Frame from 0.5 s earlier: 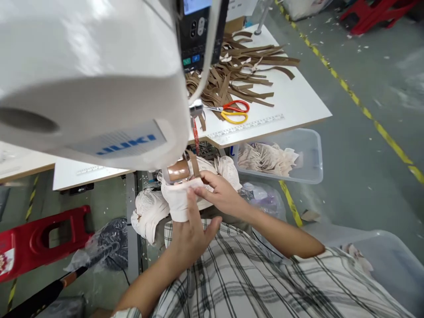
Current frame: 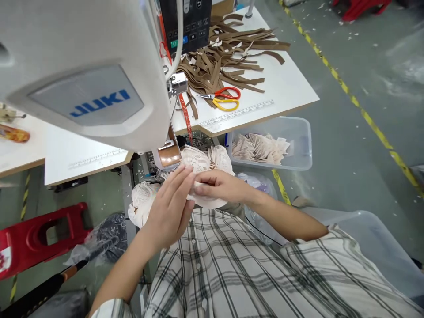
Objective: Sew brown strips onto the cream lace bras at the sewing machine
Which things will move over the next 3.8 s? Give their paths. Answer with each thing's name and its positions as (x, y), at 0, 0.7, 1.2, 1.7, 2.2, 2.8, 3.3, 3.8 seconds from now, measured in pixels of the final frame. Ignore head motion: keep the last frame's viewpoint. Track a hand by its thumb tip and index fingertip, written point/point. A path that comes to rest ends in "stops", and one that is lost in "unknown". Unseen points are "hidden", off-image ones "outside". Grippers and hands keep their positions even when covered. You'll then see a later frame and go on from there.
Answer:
cream lace bra: (201, 187) (182, 178) (189, 174) (178, 186) (184, 185) (180, 188) (178, 187) (174, 188)
red and yellow scissors: (221, 98) (221, 98) (221, 98) (232, 115) (223, 146) (208, 196) (203, 197) (189, 199)
left hand: (189, 203)/(199, 184) (179, 186)/(184, 195) (176, 181)/(176, 192) (164, 184)/(171, 190) (165, 182)/(172, 186) (166, 180)/(174, 188) (166, 186)/(172, 192) (166, 186)/(169, 195)
right hand: (191, 191)/(192, 197) (184, 187)/(181, 180) (219, 116)/(213, 110) (231, 123)/(233, 108) unknown

